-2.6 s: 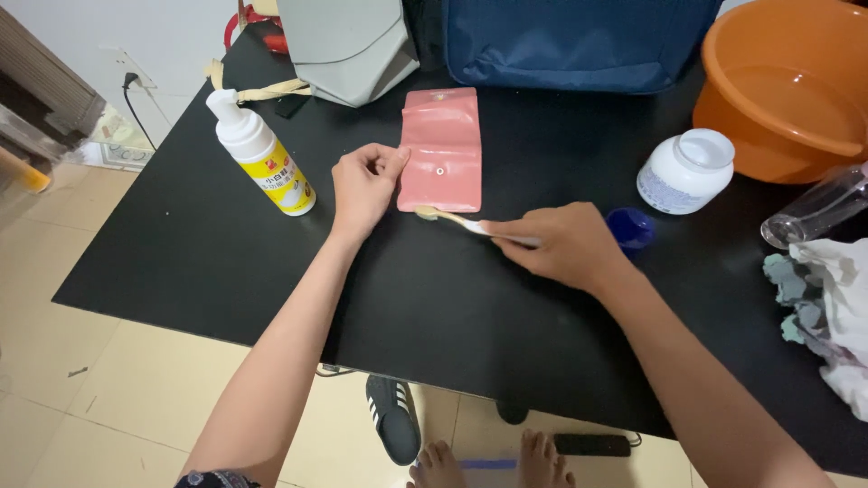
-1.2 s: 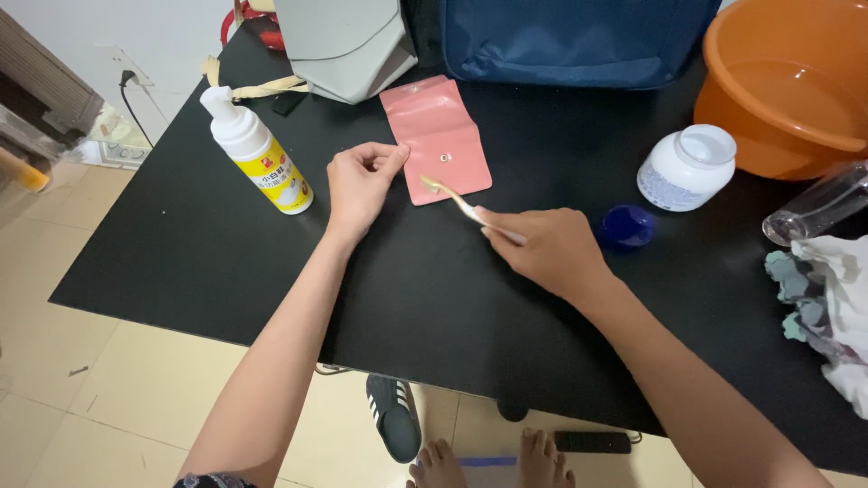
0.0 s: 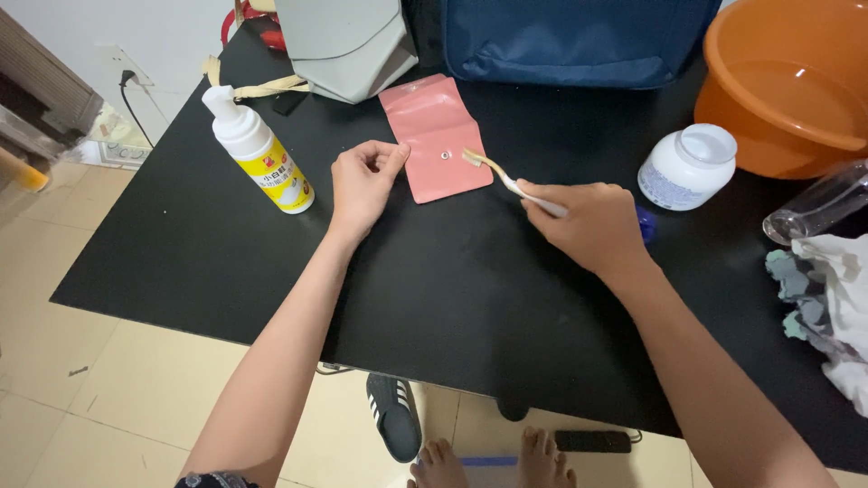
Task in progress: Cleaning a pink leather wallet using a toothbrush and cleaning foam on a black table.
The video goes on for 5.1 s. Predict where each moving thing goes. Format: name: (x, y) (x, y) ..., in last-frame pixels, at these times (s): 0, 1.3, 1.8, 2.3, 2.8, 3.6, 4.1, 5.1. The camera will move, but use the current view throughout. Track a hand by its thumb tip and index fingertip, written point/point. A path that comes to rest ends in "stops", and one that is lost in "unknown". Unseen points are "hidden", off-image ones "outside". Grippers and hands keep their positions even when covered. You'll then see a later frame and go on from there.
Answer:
white and cream toothbrush: (514, 186) (480, 204) (500, 196) (493, 202) (495, 199) (506, 188) (495, 197) (539, 162)
left hand: (405, 149)/(404, 156) (422, 156)/(419, 173) (422, 159)/(419, 169) (421, 159)/(420, 170) (422, 159)/(420, 170) (419, 158)/(418, 170) (415, 158)/(409, 161) (443, 205)/(430, 180)
right hand: (531, 200)/(526, 190) (504, 222)/(490, 205) (517, 214)/(511, 199) (511, 219)/(503, 205) (513, 217)/(504, 203) (520, 209)/(517, 199) (517, 215)/(508, 200) (544, 177)/(547, 160)

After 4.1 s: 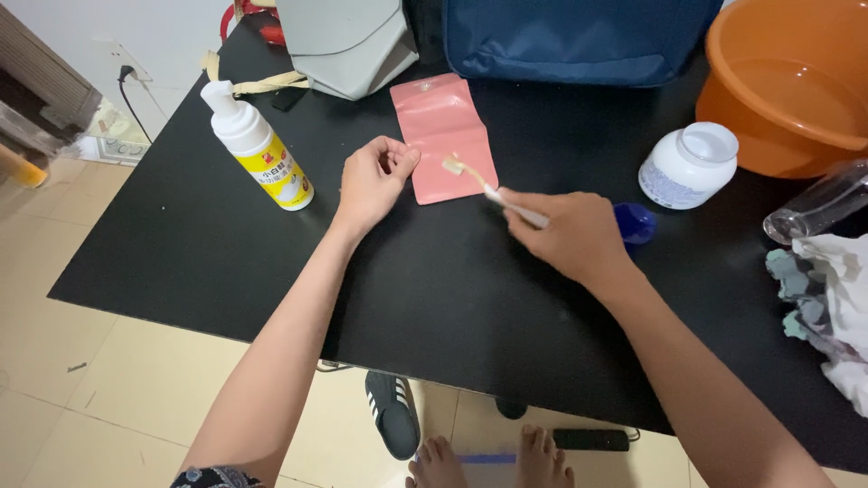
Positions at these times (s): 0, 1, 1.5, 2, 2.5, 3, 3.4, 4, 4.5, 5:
white and cream toothbrush: (495, 195) (540, 160) (536, 163) (537, 160) (530, 165) (520, 176) (488, 200) (482, 203) (513, 179) (506, 181)
left hand: (415, 155)/(408, 158) (443, 202)/(430, 177) (438, 190)/(436, 174) (394, 198)/(403, 167) (428, 195)/(434, 185) (400, 196)/(427, 178) stops
right hand: (517, 213)/(508, 197) (544, 175)/(547, 158) (542, 179)/(548, 165) (544, 176)/(547, 161) (540, 180)/(540, 168) (533, 196)/(532, 187) (508, 219)/(500, 206) (503, 222)/(498, 209) (525, 200)/(524, 191) (520, 204)/(518, 192)

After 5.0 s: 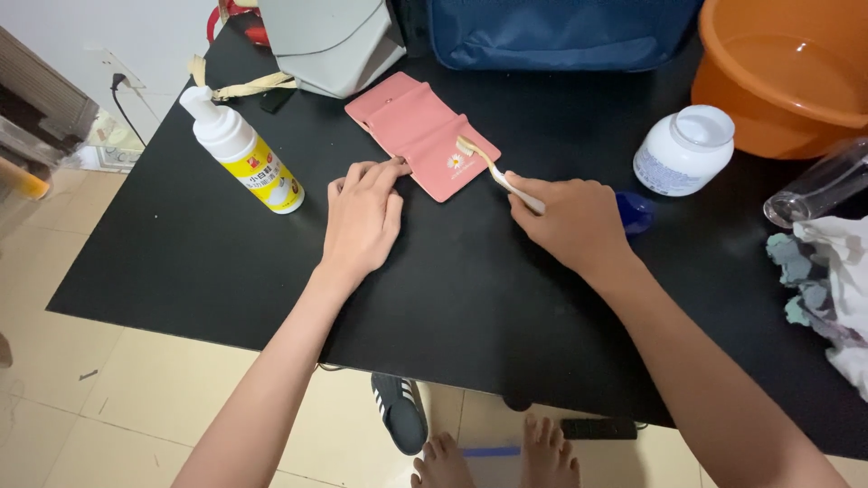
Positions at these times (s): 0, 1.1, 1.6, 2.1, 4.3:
pink leather wallet: (422, 136) (399, 146) stops
white and cream toothbrush: (499, 176) (504, 178) (502, 193) (501, 180) (467, 195)
left hand: (389, 192)/(412, 176) (269, 371)/(245, 355) (452, 444)/(441, 432) (230, 371)/(333, 273) outside/(398, 415)
right hand: (514, 199)/(512, 187) (522, 199)/(514, 177) (521, 198)/(510, 174) (517, 199)/(510, 176) (493, 215)/(469, 195)

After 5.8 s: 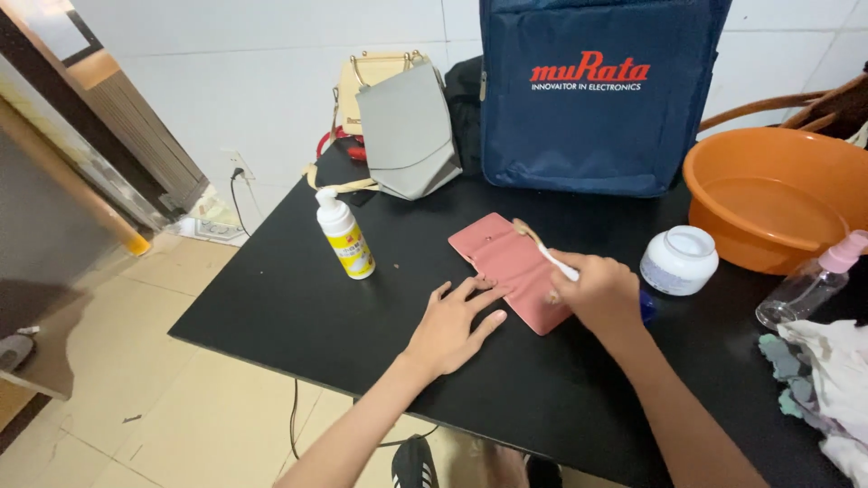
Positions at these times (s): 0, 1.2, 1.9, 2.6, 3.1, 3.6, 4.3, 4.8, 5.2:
pink leather wallet: (514, 271) (506, 263) (513, 263) (506, 254) (494, 245) (454, 192) (474, 225) (450, 224) (452, 225)
white and cream toothbrush: (545, 251) (546, 255) (571, 233) (570, 229) (588, 211) (587, 208) (534, 259) (527, 265) (518, 269)
left hand: (503, 313)/(508, 295) (497, 304)/(496, 287) (504, 300)/(515, 266) (505, 282)/(520, 268) (505, 258)/(511, 245) (413, 204)/(411, 197) (441, 207)/(432, 204) (416, 207)/(409, 214) (419, 207)/(412, 212)
right hand: (545, 269)/(556, 259) (554, 270)/(560, 266) (576, 253)/(578, 231) (576, 248)/(580, 225) (592, 240)/(601, 215) (587, 236)/(598, 211) (536, 272)/(539, 268) (538, 287)/(539, 282) (534, 295)/(535, 289)

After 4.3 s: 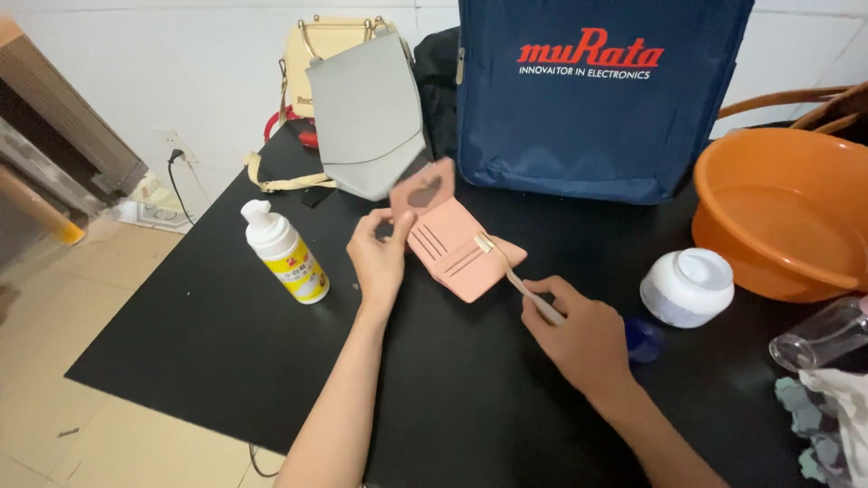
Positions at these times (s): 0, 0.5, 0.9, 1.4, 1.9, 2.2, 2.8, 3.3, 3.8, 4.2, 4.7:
pink leather wallet: (448, 236) (420, 234) (421, 235) (420, 235) (420, 234) (419, 233) (420, 234) (420, 234) (419, 233) (417, 235) (409, 233)
white and cream toothbrush: (518, 282) (510, 289) (500, 294) (514, 292) (486, 311) (512, 294) (475, 324) (488, 315) (514, 298) (516, 302) (506, 313)
left hand: (409, 215)/(398, 211) (379, 214)/(370, 222) (382, 214)/(373, 220) (379, 213)/(373, 218) (378, 214)/(371, 218) (377, 212)/(369, 218) (376, 213)/(372, 219) (376, 212)/(372, 219) (373, 212)/(373, 219) (371, 212)/(370, 219) (361, 214)/(359, 223)
right hand: (521, 299)/(524, 293) (523, 317)/(523, 309) (518, 326)/(519, 318) (522, 322)/(528, 311) (504, 342)/(509, 328) (519, 324)/(524, 315) (498, 344)/(502, 335) (508, 337)/(514, 328) (525, 324)/(529, 316) (528, 323)/(532, 319) (521, 340)/(522, 331)

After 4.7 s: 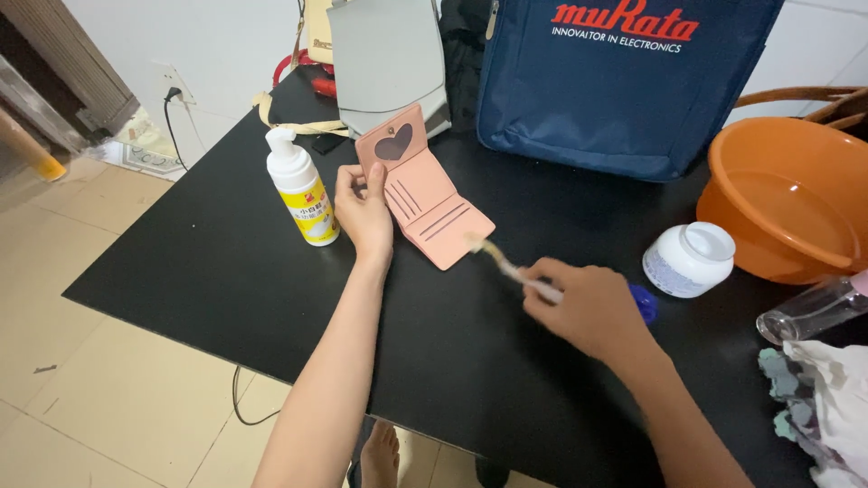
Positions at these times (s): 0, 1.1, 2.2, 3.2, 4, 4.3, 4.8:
pink leather wallet: (422, 188) (420, 189) (468, 218) (456, 254) (450, 258) (445, 261) (443, 262)
white and cream toothbrush: (514, 271) (520, 267) (516, 256) (505, 266) (514, 252) stops
left hand: (376, 164)/(373, 173) (374, 164)/(372, 172) (434, 190)/(435, 193) (443, 205)/(448, 209) stops
right hand: (526, 298)/(527, 290) (531, 291)/(536, 282) (525, 277)/(527, 270) (518, 286)/(517, 276) (531, 271)/(532, 263) (524, 274)/(527, 266) (527, 278)/(529, 269)

